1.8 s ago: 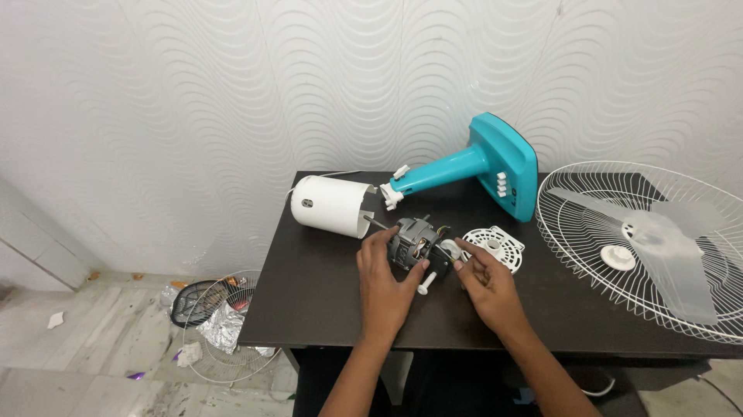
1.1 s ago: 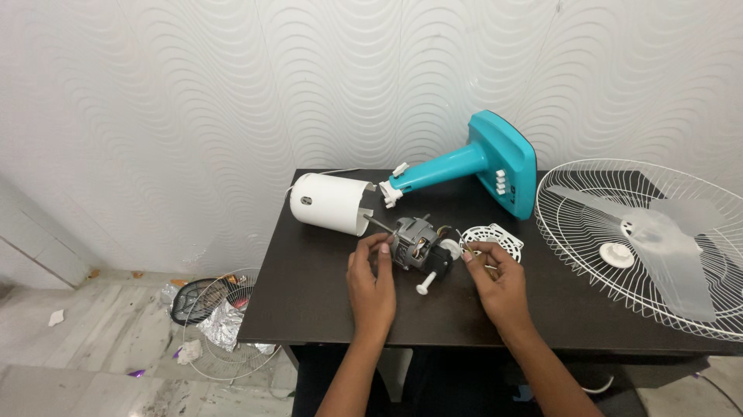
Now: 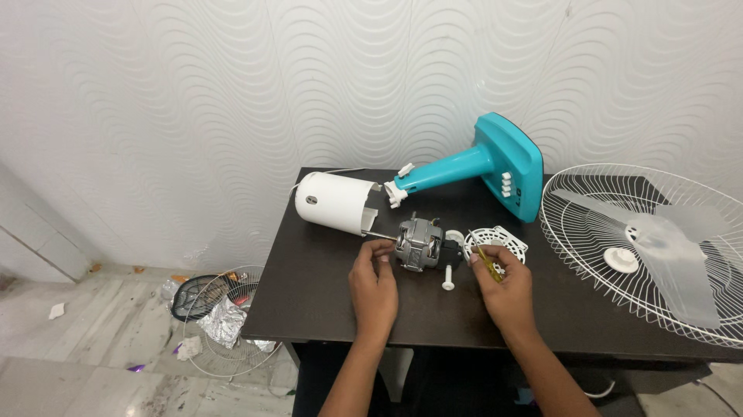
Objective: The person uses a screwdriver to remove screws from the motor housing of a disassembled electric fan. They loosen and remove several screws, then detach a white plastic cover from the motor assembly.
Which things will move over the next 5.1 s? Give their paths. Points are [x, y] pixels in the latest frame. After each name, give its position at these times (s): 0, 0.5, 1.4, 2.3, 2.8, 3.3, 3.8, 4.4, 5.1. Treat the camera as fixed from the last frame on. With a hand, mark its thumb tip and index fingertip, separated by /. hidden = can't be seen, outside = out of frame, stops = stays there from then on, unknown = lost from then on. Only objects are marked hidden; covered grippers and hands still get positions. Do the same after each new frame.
grey metal fan motor with shaft and black gearbox: [423, 246] [427, 244] [427, 246] [439, 248] [441, 249] [436, 250] [430, 253] [421, 248] [416, 250]
yellow-handled screwdriver: [486, 262] [484, 263] [478, 266] [494, 262] [493, 262] [500, 251] [490, 260] [486, 261] [486, 268]
left hand: [383, 255]/[391, 246] [370, 258]/[362, 238] [366, 243]/[361, 193] [370, 257]/[370, 205] [430, 272]/[417, 233] [430, 276]/[412, 230] [424, 281]/[415, 229] [442, 263]/[420, 228] [436, 265]/[415, 229]
right hand: [473, 258]/[473, 251] [467, 260]/[472, 254] [460, 265]/[467, 264] [479, 264]/[484, 262] [475, 262]/[482, 262] [500, 253]/[492, 249] [489, 263]/[489, 256] [492, 262]/[489, 259] [462, 272]/[468, 263]

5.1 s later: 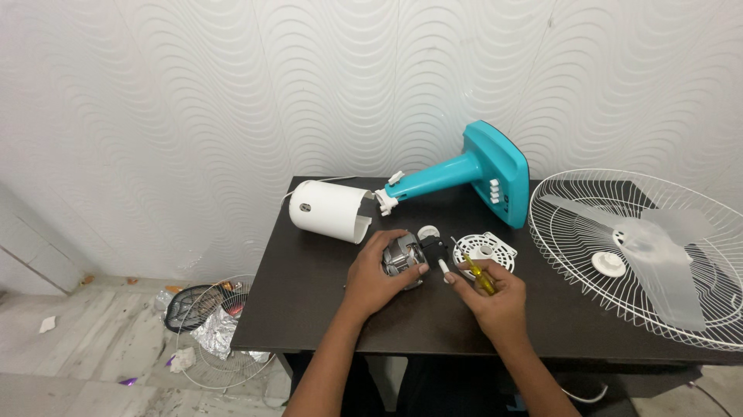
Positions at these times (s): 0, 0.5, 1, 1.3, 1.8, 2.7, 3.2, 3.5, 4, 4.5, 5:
grey metal fan motor with shaft and black gearbox: [406, 256] [407, 257] [410, 258] [410, 257] [410, 257] [420, 265] [425, 266] [424, 265] [417, 261] [414, 255] [415, 255]
yellow-handled screwdriver: [476, 272] [466, 272] [463, 270] [466, 270] [470, 258] [479, 271] [482, 273] [480, 270] [479, 269] [477, 274] [475, 274]
left hand: [425, 270]/[405, 235] [427, 269]/[406, 236] [431, 272]/[410, 237] [431, 271]/[410, 237] [430, 269]/[409, 236] [430, 291]/[427, 244] [440, 289]/[422, 243] [438, 292]/[424, 245] [429, 287]/[419, 239] [431, 255]/[425, 227] [433, 255]/[428, 239]
right hand: [452, 277]/[458, 267] [449, 281]/[457, 281] [449, 279]/[456, 282] [452, 279]/[461, 282] [465, 264]/[459, 273] [463, 275]/[461, 255] [468, 278]/[464, 247] [468, 276]/[463, 248] [472, 266]/[471, 252] [471, 270]/[467, 260] [466, 266]/[463, 265]

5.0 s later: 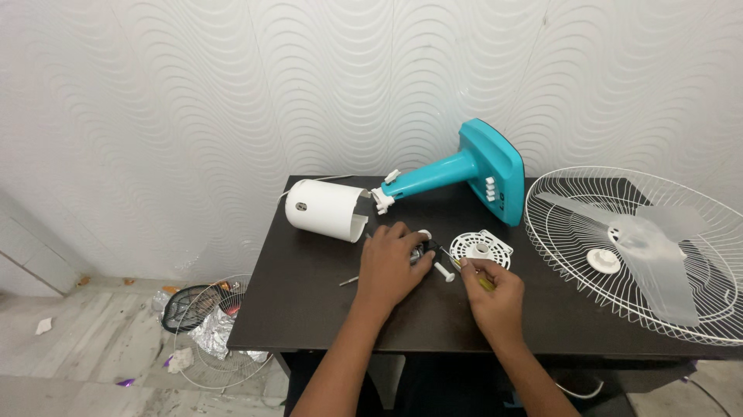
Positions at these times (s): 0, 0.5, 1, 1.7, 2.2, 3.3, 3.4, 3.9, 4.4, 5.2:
yellow-handled screwdriver: [472, 273] [459, 262] [460, 260] [464, 266] [465, 263] [465, 261] [473, 257] [474, 268] [471, 266] [470, 263]

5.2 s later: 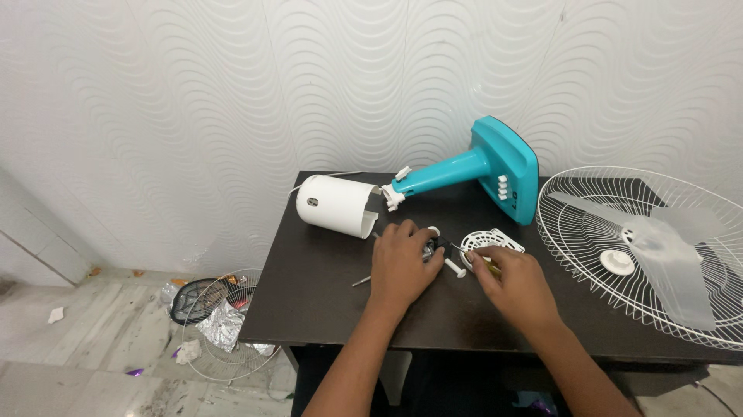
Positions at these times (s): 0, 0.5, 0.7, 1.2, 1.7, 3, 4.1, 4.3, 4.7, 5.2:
right hand: [471, 258]/[475, 252] [469, 256]/[472, 252] [470, 264]/[468, 252] [473, 265]/[472, 254] [475, 268]/[473, 255] [476, 278]/[478, 266] [481, 271]/[484, 264] [481, 273]/[484, 263] [471, 269]/[471, 257] [475, 267]/[476, 258]

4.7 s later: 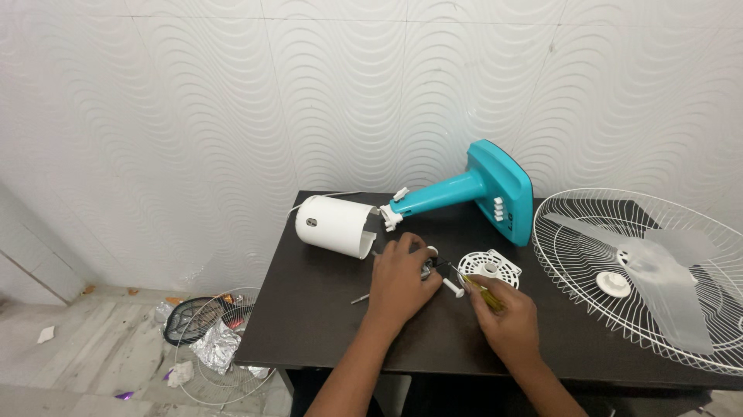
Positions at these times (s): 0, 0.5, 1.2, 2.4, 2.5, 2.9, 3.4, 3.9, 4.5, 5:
right hand: [469, 288]/[469, 276] [474, 286]/[474, 277] [467, 292]/[474, 281] [471, 285]/[478, 289] [473, 287]/[476, 281] [474, 285]/[477, 281] [471, 284]/[474, 279] [470, 285]/[476, 285] [469, 285]/[473, 280] [472, 285]/[481, 287]

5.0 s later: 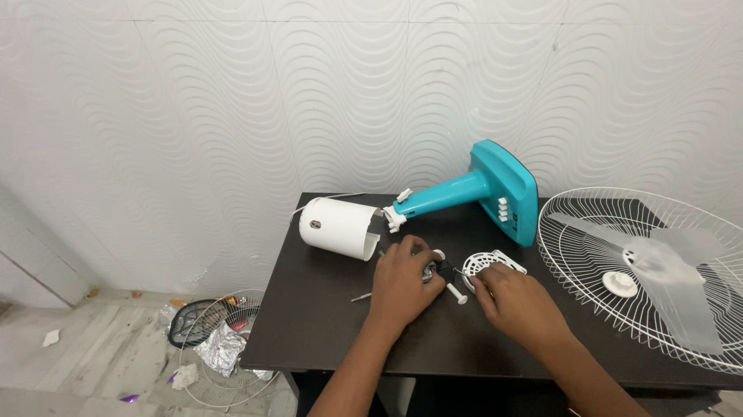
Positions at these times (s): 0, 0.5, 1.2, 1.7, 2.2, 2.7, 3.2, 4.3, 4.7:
yellow-handled screwdriver: [471, 279] [478, 293] [486, 287] [486, 285] [477, 289] [485, 287] [487, 289] [479, 282] [479, 283]
right hand: [473, 284]/[482, 287] [474, 299]/[481, 284] [480, 290]/[487, 285] [476, 288]/[485, 283] [476, 293]/[471, 276] [479, 293]/[482, 280] [476, 287]/[477, 282] [479, 288]/[472, 277] [474, 286]/[472, 277]

